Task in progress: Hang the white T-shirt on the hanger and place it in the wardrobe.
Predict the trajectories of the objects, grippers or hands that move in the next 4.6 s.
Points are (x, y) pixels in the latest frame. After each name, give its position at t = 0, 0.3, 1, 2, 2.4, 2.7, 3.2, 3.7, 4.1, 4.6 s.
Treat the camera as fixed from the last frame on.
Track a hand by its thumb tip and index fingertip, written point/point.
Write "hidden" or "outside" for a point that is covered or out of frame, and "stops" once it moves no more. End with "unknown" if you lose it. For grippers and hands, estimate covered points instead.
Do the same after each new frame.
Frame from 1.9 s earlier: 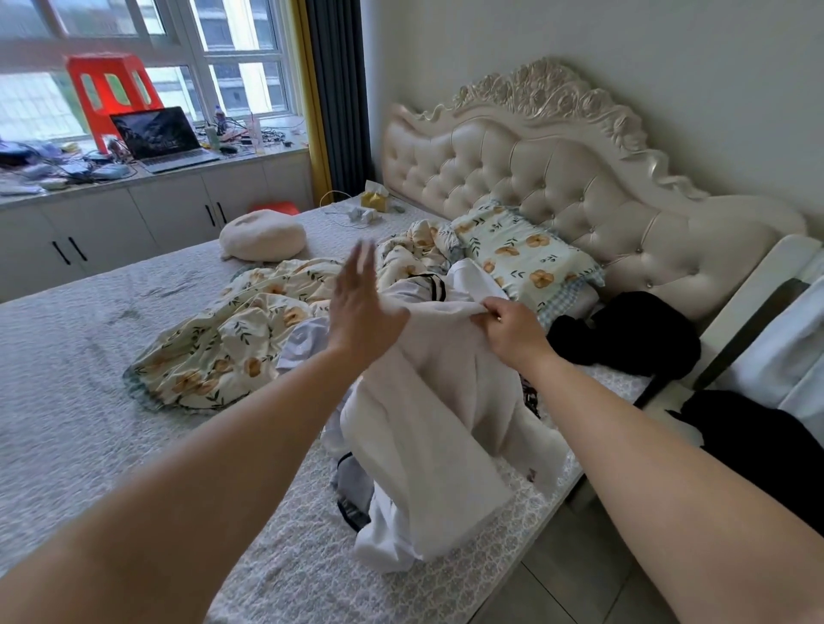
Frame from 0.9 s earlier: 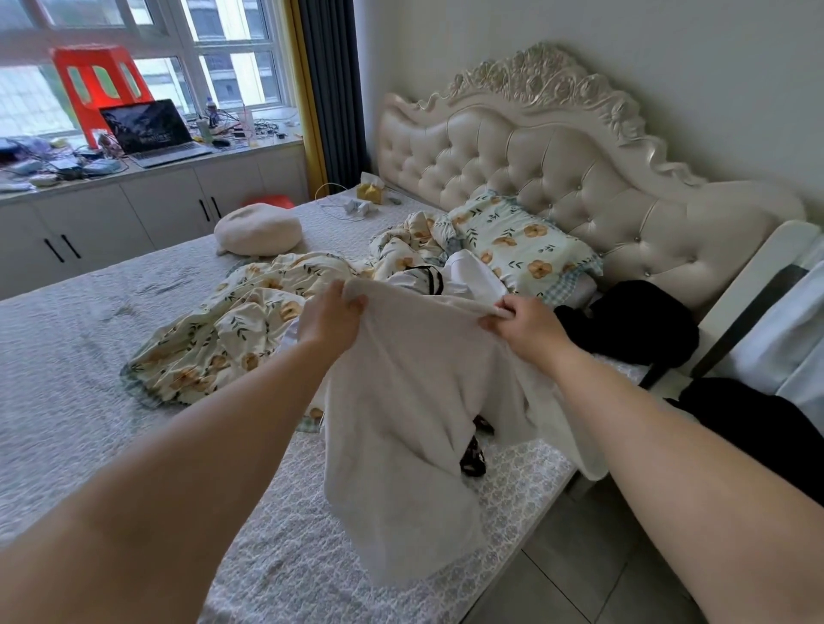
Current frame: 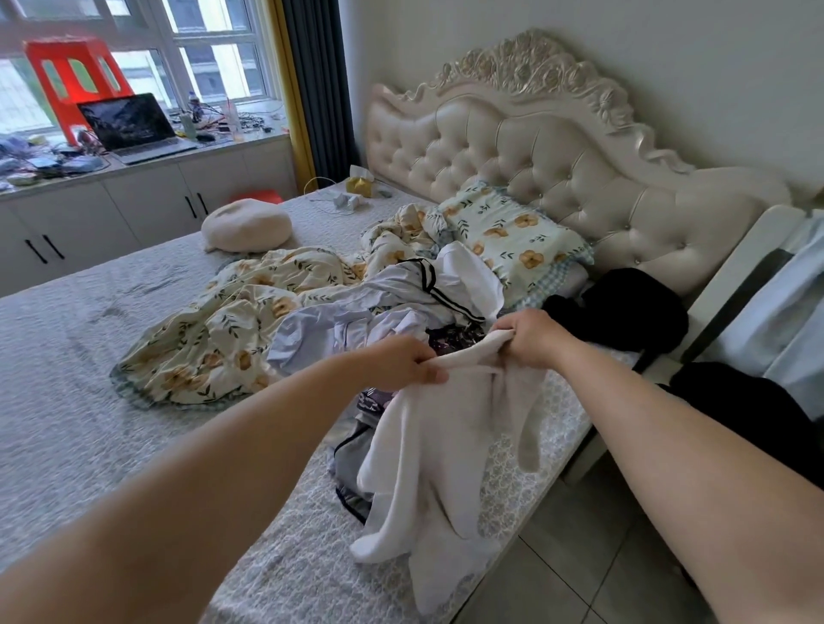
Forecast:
white T-shirt with red lettering: (440, 457) (435, 442) (430, 470) (464, 508) (505, 486) (511, 472) (480, 483) (480, 439) (491, 441) (496, 451)
left hand: (447, 373)/(422, 380) (433, 359)/(425, 357) (421, 316)/(433, 324) (452, 412)/(456, 417) (500, 394)/(511, 349) (483, 401)/(476, 385) (514, 346)/(507, 348) (472, 386)/(456, 387) (437, 350)/(423, 359) (441, 322)/(441, 329)
right hand: (500, 347)/(486, 349) (479, 333)/(474, 326) (438, 381)/(435, 377) (482, 369)/(480, 367) (514, 365)/(500, 357) (576, 323)/(564, 316) (492, 365)/(486, 342) (536, 268)/(543, 290) (572, 308)/(578, 322) (592, 310)/(582, 346)

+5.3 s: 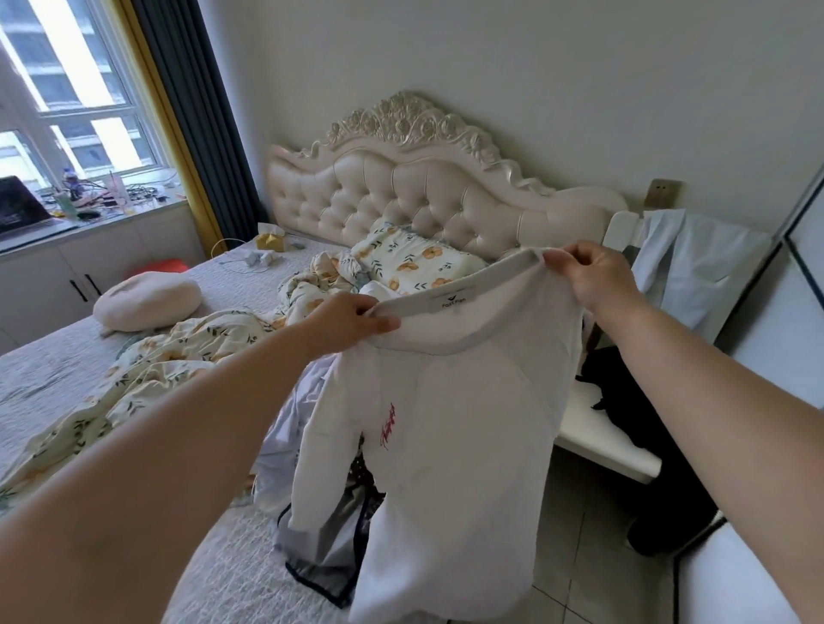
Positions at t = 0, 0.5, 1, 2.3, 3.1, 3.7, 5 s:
white T-shirt with red lettering: (457, 444) (531, 374) (642, 380) hidden hidden hidden hidden
left hand: (397, 321)/(378, 332) (461, 192)/(465, 223) (558, 122)/(553, 165) unknown
right hand: (542, 249)/(550, 263) (688, 166)/(690, 193) outside unknown

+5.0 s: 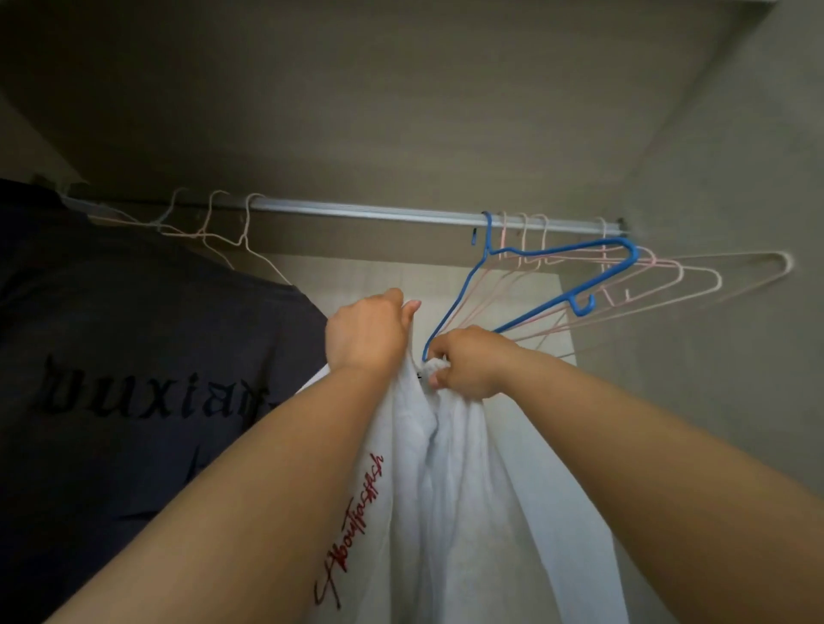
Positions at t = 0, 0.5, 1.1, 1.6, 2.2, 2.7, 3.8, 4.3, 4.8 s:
white T-shirt with red lettering: (444, 528) (474, 487) (407, 485) (353, 493) (297, 532) outside outside outside outside
blue hanger: (515, 286) (545, 279) (507, 291) (459, 270) (437, 354) (432, 499) outside outside outside
left hand: (411, 294)/(386, 308) (418, 287)/(404, 295) (421, 289)/(407, 300) (375, 315)/(359, 328) (353, 321)/(338, 333) (369, 435)/(356, 441) outside outside outside
right hand: (424, 378)/(429, 360) (464, 290)/(466, 284) (545, 255)/(536, 259) (510, 250)/(502, 250) (502, 352)/(498, 348) (521, 498)/(511, 504) outside outside outside

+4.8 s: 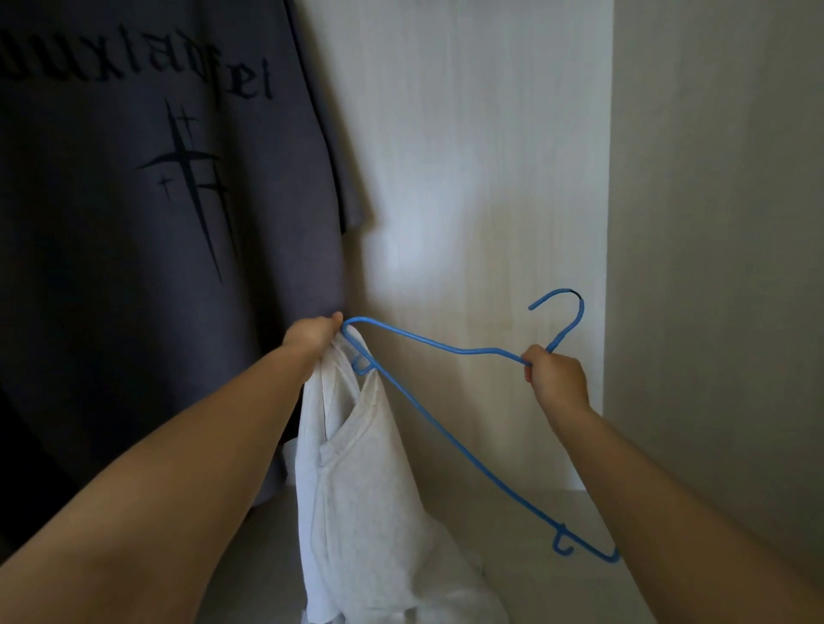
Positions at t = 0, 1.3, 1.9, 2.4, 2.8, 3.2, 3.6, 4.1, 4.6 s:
white T-shirt with red lettering: (373, 515) (372, 534) (373, 527) (374, 521) (379, 541) (375, 565) (369, 566) (376, 558) (381, 556)
blue hanger: (496, 412) (493, 412) (466, 404) (468, 403) (454, 405) (429, 383) (418, 370) (399, 393) (385, 379)
left hand: (342, 315)/(339, 333) (390, 322)/(388, 337) (425, 322)/(430, 342) (408, 349)/(400, 364) (402, 359)/(398, 367) (373, 379)/(380, 372) (358, 373)/(362, 368) (316, 394)/(326, 388) (301, 386)/(310, 382)
right hand: (526, 356)/(527, 376) (518, 331)/(522, 363) (472, 333)/(478, 365) (473, 325)/(477, 355) (462, 364)/(481, 346) (392, 466)/(401, 502) (400, 477)/(399, 496) (471, 458)/(452, 462) (500, 463)/(502, 467)

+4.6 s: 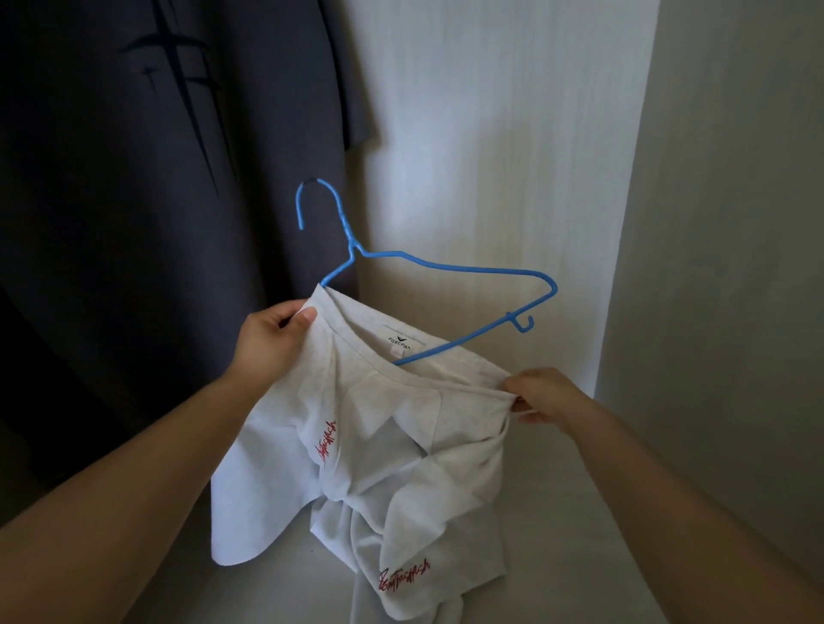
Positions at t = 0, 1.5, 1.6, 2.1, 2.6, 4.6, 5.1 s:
white T-shirt with red lettering: (386, 463) (426, 453) (433, 455) (437, 458) (455, 400) (418, 263) (379, 224)
blue hanger: (393, 302) (425, 334) (437, 335) (451, 309) (473, 219) hidden outside
left hand: (308, 305)/(317, 301) (364, 325)/(364, 329) (376, 331)/(378, 335) (377, 293)/(384, 297) (316, 221)/(327, 229) (555, 172)/(415, 69) (427, 74)/outside
right hand: (502, 387)/(503, 390) (544, 296)/(548, 313) (525, 293)/(531, 310) (493, 295)/(496, 310) (528, 195)/(523, 198) unknown

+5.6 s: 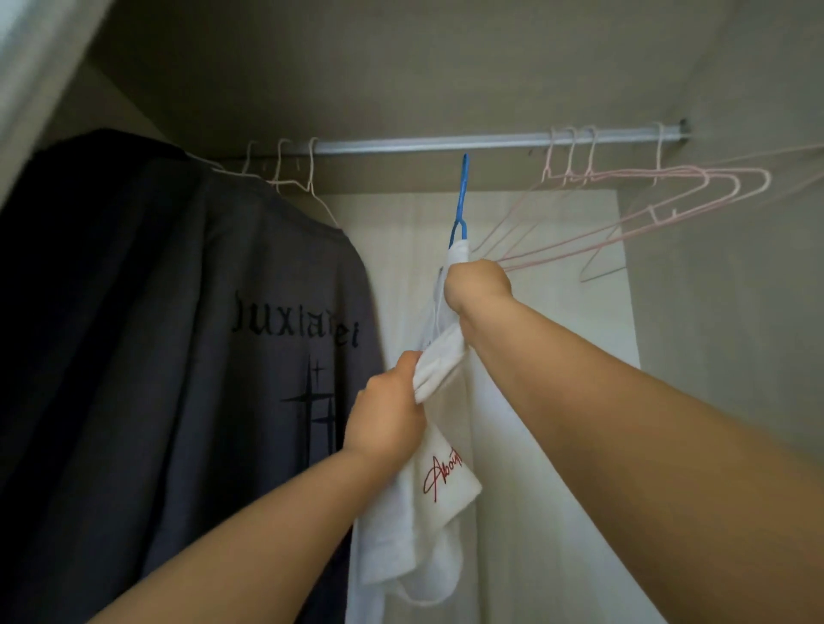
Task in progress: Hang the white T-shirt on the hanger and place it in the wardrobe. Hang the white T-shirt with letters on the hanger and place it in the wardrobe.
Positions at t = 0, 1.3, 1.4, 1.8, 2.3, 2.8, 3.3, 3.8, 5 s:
white T-shirt with red lettering: (425, 476) (377, 393) (364, 395) (375, 397) (358, 375) (340, 381) (309, 453) (309, 453) hidden
blue hanger: (458, 234) (424, 169) (421, 164) (405, 161) (377, 176) (372, 193) (372, 193) hidden hidden
left hand: (395, 394)/(418, 365) (373, 293)/(362, 282) (360, 289)/(350, 276) (378, 295)/(366, 283) (334, 289)/(315, 265) (279, 301)/(266, 210) (275, 413)/(277, 363) outside/(207, 606) unknown

